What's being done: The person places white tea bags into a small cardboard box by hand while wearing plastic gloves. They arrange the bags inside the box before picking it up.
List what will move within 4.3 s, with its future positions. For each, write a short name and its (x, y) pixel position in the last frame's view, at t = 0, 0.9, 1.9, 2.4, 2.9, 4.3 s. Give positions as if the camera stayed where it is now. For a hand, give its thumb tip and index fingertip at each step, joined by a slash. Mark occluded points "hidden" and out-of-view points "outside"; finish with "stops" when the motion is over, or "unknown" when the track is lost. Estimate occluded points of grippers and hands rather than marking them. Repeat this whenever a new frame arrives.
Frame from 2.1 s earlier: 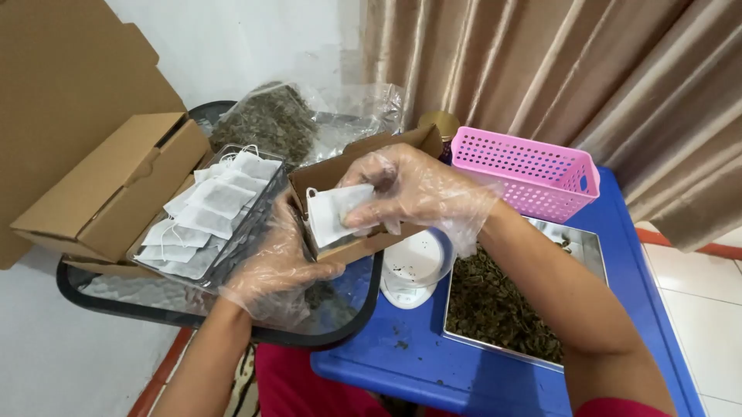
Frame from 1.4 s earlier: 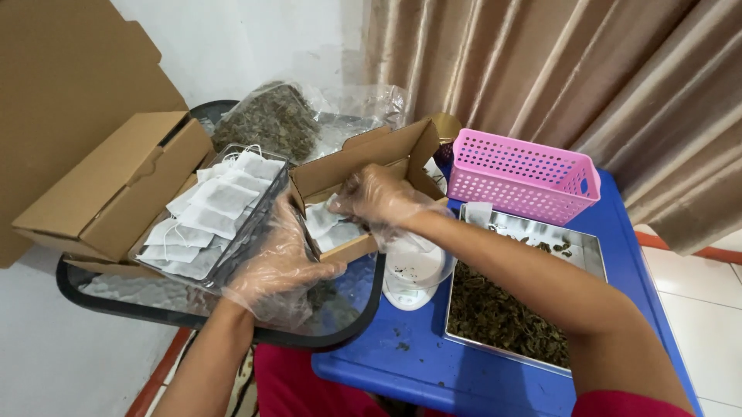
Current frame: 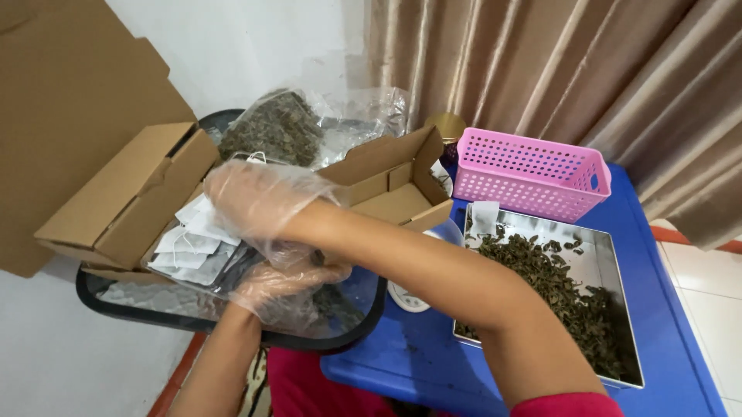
small open cardboard box: (383, 195) (342, 241) (377, 204) (358, 200) (383, 191) (371, 207)
white tea bag: (220, 185) (241, 157) (382, 218) (377, 206) stops
white tea bag: (230, 202) (230, 202) (230, 202) (230, 202) (214, 206) (395, 189)
left hand: (366, 266)/(334, 239) (349, 268)/(315, 203) (345, 278)/(305, 199) (343, 278)/(309, 197) (339, 274)/(331, 233) (343, 286)/(308, 200)
right hand: (213, 188)/(232, 186) (259, 169)/(251, 157) (372, 218)/(363, 212) (345, 238)/(338, 259) (220, 227)/(226, 221) (403, 194)/(400, 186)

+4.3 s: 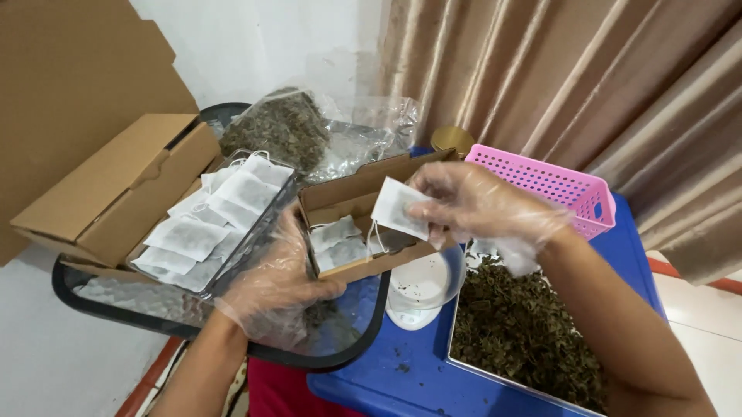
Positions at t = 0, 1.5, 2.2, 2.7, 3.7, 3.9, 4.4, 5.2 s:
small open cardboard box: (373, 222) (379, 219) (380, 205) (385, 203) (395, 196) (366, 228) (377, 220) (374, 215)
white tea bag: (402, 208) (375, 223) (375, 219) (375, 219) hidden hidden hidden hidden
white tea bag: (185, 237) (185, 237) (185, 237) (193, 230) (230, 187) (364, 198) (382, 215) (373, 214)
left hand: (337, 303)/(309, 209) (331, 289)/(303, 202) (329, 295)/(303, 216) (303, 297)/(284, 236) (328, 286)/(299, 260) (340, 284)/(308, 199) (333, 293)/(306, 203) (341, 287)/(308, 201)
right hand: (412, 216)/(409, 207) (394, 230)/(369, 223) (228, 280)/(196, 213) (194, 243)/(214, 216) (232, 225)/(242, 193) (361, 225)/(352, 185) (389, 220)/(384, 207) (391, 229)/(376, 226)

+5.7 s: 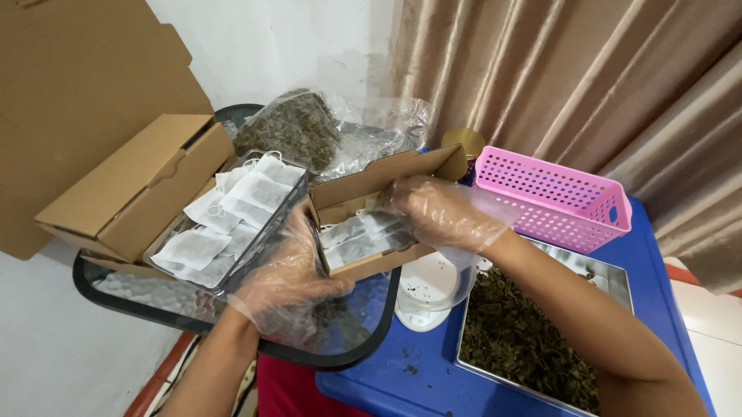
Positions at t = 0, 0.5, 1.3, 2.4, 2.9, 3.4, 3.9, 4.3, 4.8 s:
small open cardboard box: (385, 217) (385, 216) (385, 217) (395, 205) (396, 205) (385, 227) stops
white tea bag: (261, 192) (261, 192) (261, 192) (240, 195) (214, 174) (397, 200) (388, 241) (386, 239) (393, 242)
left hand: (343, 293)/(318, 209) (344, 291)/(317, 202) (345, 290)/(321, 206) (367, 286)/(333, 251) (340, 301)/(338, 253) (340, 295)/(314, 207) (339, 295)/(316, 211) (336, 296)/(313, 209) (343, 296)/(322, 210)
right hand: (397, 220)/(379, 221) (385, 237)/(380, 225) (374, 222)/(362, 221) (258, 184)/(261, 201) (240, 189)/(235, 183) (403, 222)/(398, 195) (398, 242)/(397, 237) (404, 237)/(379, 237) (425, 233)/(400, 230)

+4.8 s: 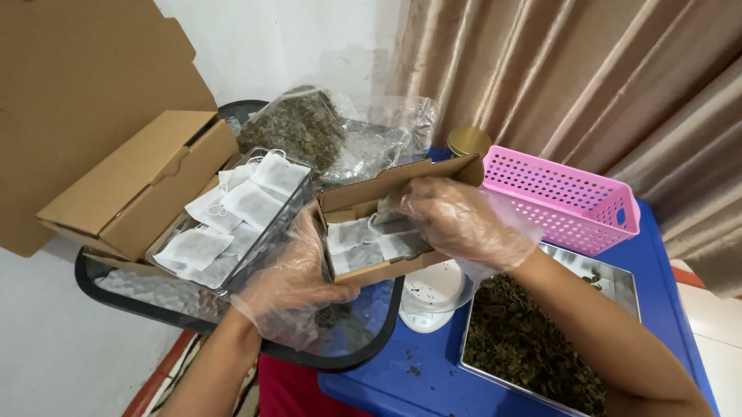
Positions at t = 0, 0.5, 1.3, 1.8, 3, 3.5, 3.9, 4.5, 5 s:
small open cardboard box: (394, 224) (394, 221) (396, 220) (397, 221) (440, 185) (405, 211) (406, 207) (399, 221) (399, 221)
white tea bag: (253, 204) (253, 204) (253, 204) (253, 204) (253, 204) (241, 203) (231, 194) (440, 201) (437, 230)
left hand: (349, 297)/(329, 209) (346, 297)/(323, 213) (348, 297)/(325, 210) (347, 299)/(324, 210) (362, 289)/(327, 237) (357, 296)/(351, 254) (366, 302)/(350, 252) (350, 298)/(325, 205) (354, 294)/(333, 210)
right hand: (432, 234)/(407, 231) (412, 223)/(391, 225) (423, 219)/(403, 218) (432, 247)/(403, 253) (302, 190)/(266, 187) (246, 216)/(265, 200) (240, 210)/(252, 192) (441, 213)/(438, 198) (454, 227)/(450, 237)

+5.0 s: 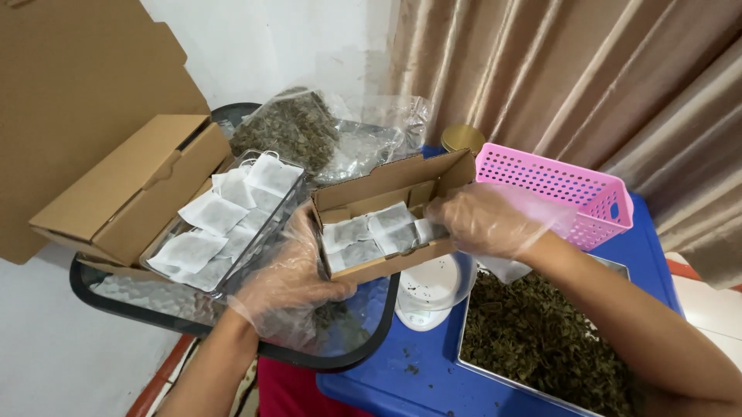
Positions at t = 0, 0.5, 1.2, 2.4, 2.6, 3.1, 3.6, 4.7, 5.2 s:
small open cardboard box: (392, 220) (391, 216) (391, 220) (393, 223) (424, 175) (399, 209) (400, 206) (401, 209) (388, 218)
white tea bag: (274, 175) (274, 175) (274, 175) (274, 175) (274, 175) (262, 169) (253, 165) (208, 132) (434, 202)
left hand: (348, 294)/(325, 211) (345, 293)/(321, 210) (343, 300)/(320, 208) (349, 293)/(328, 207) (369, 298)/(342, 228) (365, 288)/(339, 276) (361, 294)/(323, 233) (357, 294)/(323, 255) (348, 298)/(317, 201)
right hand: (447, 225)/(443, 235) (426, 237)/(416, 237) (435, 233)/(428, 236) (387, 212)/(361, 213) (330, 214)/(298, 209) (243, 178)/(256, 179) (256, 176)/(259, 177) (244, 146)/(235, 140) (466, 206)/(437, 192)

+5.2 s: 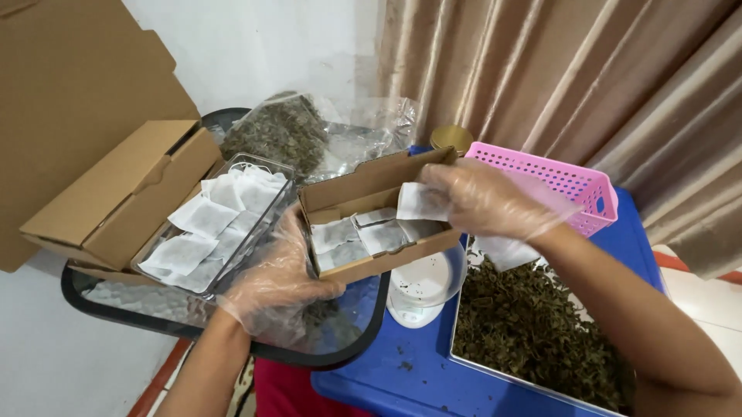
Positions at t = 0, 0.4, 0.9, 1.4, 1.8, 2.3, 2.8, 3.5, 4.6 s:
small open cardboard box: (378, 218) (377, 215) (379, 216) (377, 217) (375, 215) (408, 189) (384, 209) (384, 208) (377, 218)
white tea bag: (422, 202) (406, 212) (403, 211) (403, 213) (405, 213) (408, 214) (412, 215) (412, 215) hidden
white tea bag: (203, 217) (203, 217) (203, 217) (203, 217) (203, 217) (203, 217) (191, 221) (187, 193) (338, 247)
left hand: (339, 297)/(307, 203) (336, 295)/(310, 208) (335, 292)/(314, 211) (335, 294)/(311, 213) (336, 292)/(313, 211) (352, 286)/(338, 251) (357, 283)/(319, 260) (341, 291)/(330, 248) (333, 293)/(296, 203)
right hand: (453, 205)/(424, 192) (424, 210)/(424, 215) (417, 215)/(418, 222) (409, 213)/(417, 220) (369, 156)/(386, 137) (245, 172)/(234, 193) (202, 223)/(205, 215) (209, 203)/(204, 188) (344, 252)/(341, 239)

